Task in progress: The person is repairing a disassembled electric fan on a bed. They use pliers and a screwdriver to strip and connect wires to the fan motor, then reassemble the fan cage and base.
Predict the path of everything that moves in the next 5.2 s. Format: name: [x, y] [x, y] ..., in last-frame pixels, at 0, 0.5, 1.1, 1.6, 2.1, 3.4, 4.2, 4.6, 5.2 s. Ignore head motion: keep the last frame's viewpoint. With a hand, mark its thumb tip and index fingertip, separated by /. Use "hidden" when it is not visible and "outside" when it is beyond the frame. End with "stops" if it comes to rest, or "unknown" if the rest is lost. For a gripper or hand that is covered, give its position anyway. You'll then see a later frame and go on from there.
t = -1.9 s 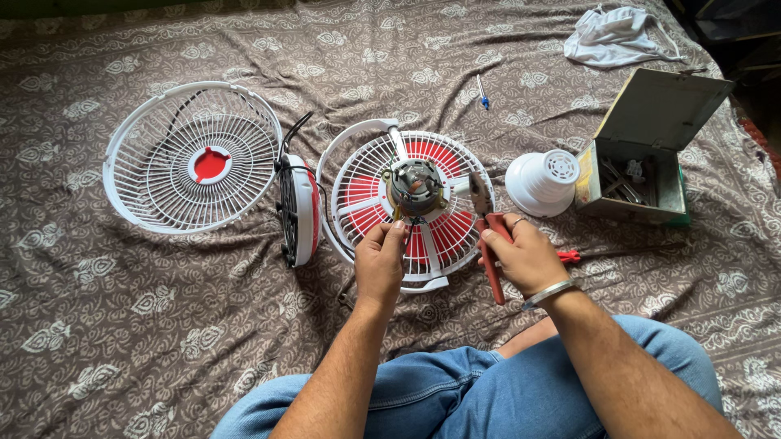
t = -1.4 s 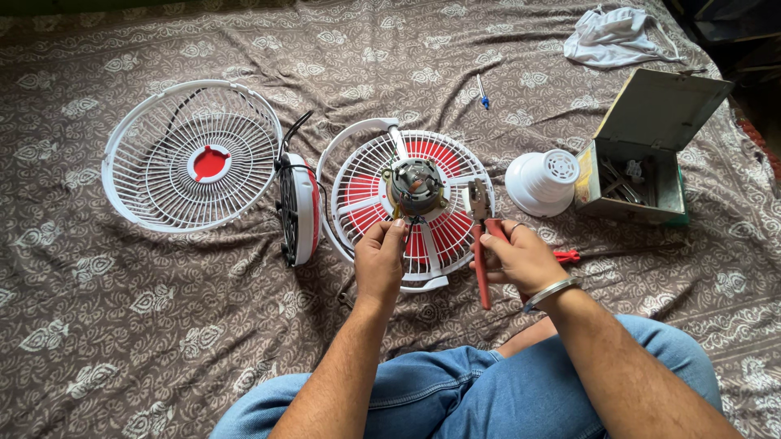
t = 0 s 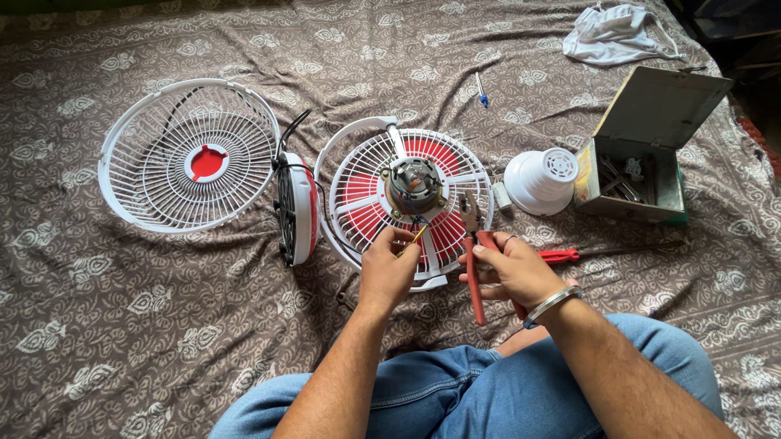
red-handled pliers: [477, 246] [469, 260] [469, 258] [468, 257] [474, 254] [470, 263] [470, 263] [478, 259] [472, 263]
right hand: [477, 247]/[468, 248] [473, 273]/[465, 266] [466, 272]/[461, 266] [474, 266]/[475, 274] [470, 277]/[472, 249] [472, 279]/[466, 266] [479, 253]/[465, 270] [472, 268]/[465, 267] [473, 284]/[472, 259]

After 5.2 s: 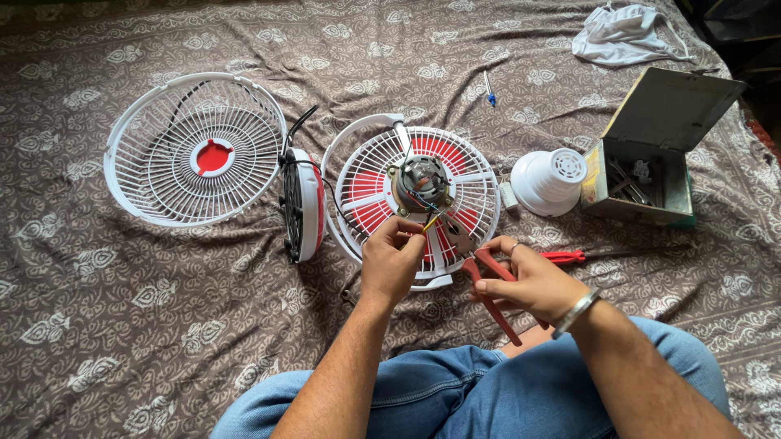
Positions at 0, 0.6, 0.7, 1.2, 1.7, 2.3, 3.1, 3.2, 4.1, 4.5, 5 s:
red-handled pliers: [477, 262] [484, 256] [485, 256] [484, 254] [485, 265] [496, 252] [495, 250] [495, 251] [488, 249] stops
yellow-handled screwdriver: [428, 226] [428, 226] [428, 226] [429, 226] [439, 227] [400, 224] [371, 217] [367, 210] [392, 238] [405, 248] [422, 248]
left hand: [416, 238]/[420, 233] [417, 239]/[420, 234] [417, 239]/[420, 234] [417, 239]/[420, 233] [427, 242]/[429, 235] [390, 232]/[395, 228] [377, 222]/[373, 216] [370, 219]/[362, 212] [386, 247]/[381, 235] [402, 252]/[398, 245] [414, 251]/[413, 247]
right hand: [478, 284]/[477, 258] [483, 277]/[477, 270] [483, 281]/[490, 269] [479, 288]/[505, 251] [482, 280]/[497, 266] [476, 263]/[481, 257] [476, 262]/[482, 255] [477, 262]/[483, 255] [478, 262]/[481, 254] [477, 263]/[481, 254] [480, 258]/[485, 248]

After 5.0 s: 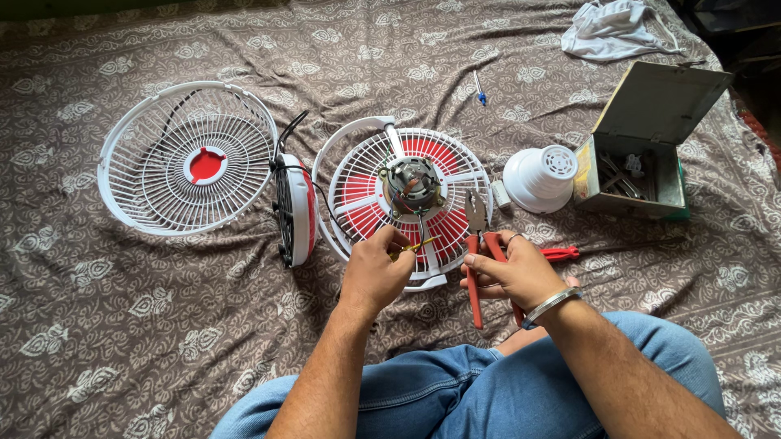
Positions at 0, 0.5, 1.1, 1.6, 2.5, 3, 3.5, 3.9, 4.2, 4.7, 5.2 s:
red-handled pliers: [481, 246] [483, 245] [561, 215] [639, 204] [578, 223] [565, 228] [562, 233] [561, 237] [550, 224] [524, 241] [520, 215]
yellow-handled screwdriver: [414, 248] [402, 260] [388, 276] [376, 301] [379, 296] [382, 299] [380, 302] [380, 305] [381, 298] [377, 270] [330, 251]
left hand: [406, 251]/[405, 247] [401, 259]/[394, 255] [382, 282]/[379, 273] [369, 309]/[361, 303] [383, 304]/[372, 287] [383, 309]/[374, 290] [384, 310]/[374, 291] [383, 313]/[374, 294] [384, 307]/[374, 287] [378, 275]/[376, 258] [335, 269]/[323, 246]
right hand: [472, 256]/[477, 247] [474, 255]/[480, 244] [563, 208]/[556, 203] [641, 202]/[639, 197] [576, 233]/[578, 215] [563, 232]/[559, 223] [561, 238]/[560, 225] [561, 241]/[559, 231] [547, 220]/[542, 215] [524, 242]/[514, 232] [530, 230]/[522, 224]

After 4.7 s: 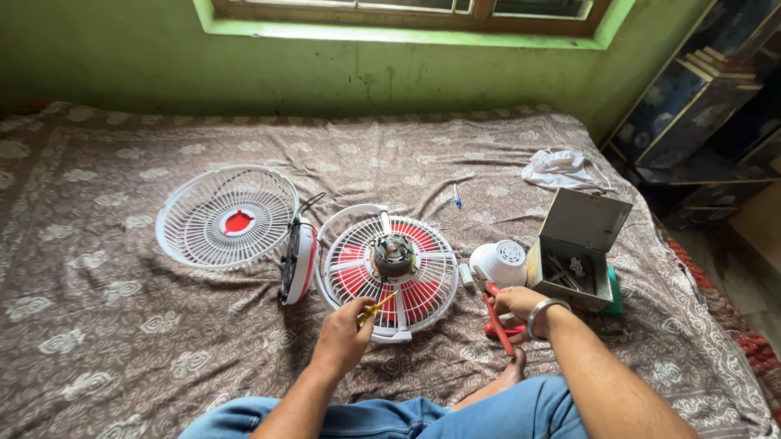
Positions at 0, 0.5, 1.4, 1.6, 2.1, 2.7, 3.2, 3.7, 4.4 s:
red-handled pliers: [494, 310] [493, 288] [495, 282] [497, 282] [496, 281] [497, 279] [499, 279] [494, 277] [426, 323]
yellow-handled screwdriver: [371, 311] [339, 284] [338, 288] [339, 289] [340, 290] [342, 290] [383, 322] [390, 347] hidden
left hand: [371, 315]/[371, 302] [340, 294]/[335, 277] [336, 296]/[336, 285] [335, 297]/[336, 285] [336, 296]/[337, 285] [338, 297]/[338, 286] [376, 324]/[382, 311] [378, 348]/[384, 330] [417, 332]/[417, 297]
right hand: [494, 310]/[488, 302] [500, 301]/[495, 296] [500, 291]/[495, 289] [502, 292]/[496, 289] [501, 291]/[496, 289] [500, 292]/[495, 289] [498, 292]/[495, 288] [497, 287]/[493, 286] [448, 306]/[425, 331]

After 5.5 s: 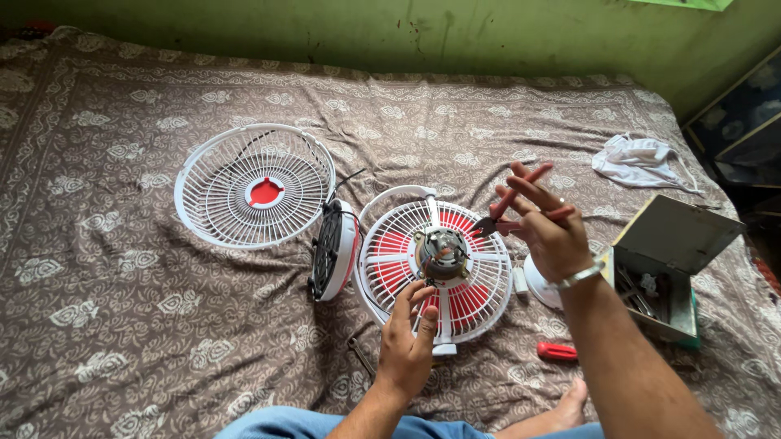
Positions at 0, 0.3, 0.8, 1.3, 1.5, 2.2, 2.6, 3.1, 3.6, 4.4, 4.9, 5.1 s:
red-handled pliers: [506, 213] [489, 205] [482, 208] [487, 193] [486, 199] [489, 221] [492, 209] [499, 208] [489, 187] [512, 195] [503, 202] [507, 197]
left hand: [432, 305]/[420, 281] [420, 296]/[413, 274] [418, 296]/[413, 277] [419, 297]/[412, 275] [441, 289]/[423, 255] [515, 167]/[504, 172] [521, 174]/[518, 185] [532, 186]/[517, 174] [515, 197]/[492, 130] [531, 212]/[519, 149] [512, 190]/[505, 165] [510, 187]/[510, 168]
right hand: [523, 219]/[510, 184] [503, 212]/[485, 174] [495, 209]/[479, 177] [469, 209]/[511, 167] [457, 219]/[482, 181] [463, 222]/[467, 208] [454, 222]/[468, 205] [462, 212]/[462, 214] [494, 214]/[503, 165] [510, 203]/[523, 156] [493, 188]/[537, 169] [503, 195]/[534, 159]

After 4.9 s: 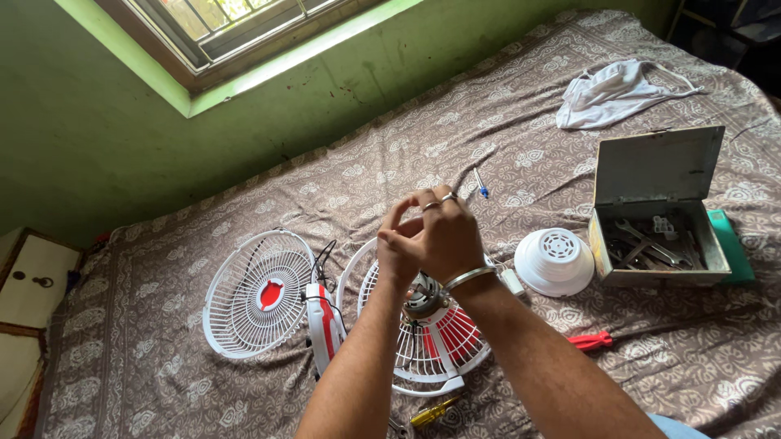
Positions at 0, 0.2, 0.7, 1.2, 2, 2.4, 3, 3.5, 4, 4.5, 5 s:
red-handled pliers: [415, 238] [413, 233] [415, 249] [413, 245] [418, 242] [413, 250] [419, 236] [418, 253] [426, 244] [432, 259] [459, 310]
left hand: [426, 219]/[416, 198] [421, 218]/[421, 198] [431, 239]/[435, 216] [437, 246]/[422, 201] [426, 261]/[425, 236] [427, 259]/[425, 247] [441, 261]/[413, 222] [423, 250]/[429, 241] [417, 253]/[411, 241] [407, 383]/[403, 372] [400, 412]/[393, 413]
right hand: [381, 239]/[417, 201] [389, 243]/[405, 196] [393, 244]/[378, 218] [406, 225]/[394, 213] [407, 224]/[404, 205] [386, 243]/[378, 217] [418, 211]/[414, 189] [393, 240]/[392, 224] [420, 215]/[419, 211] [432, 233]/[439, 230] [478, 318]/[473, 312]

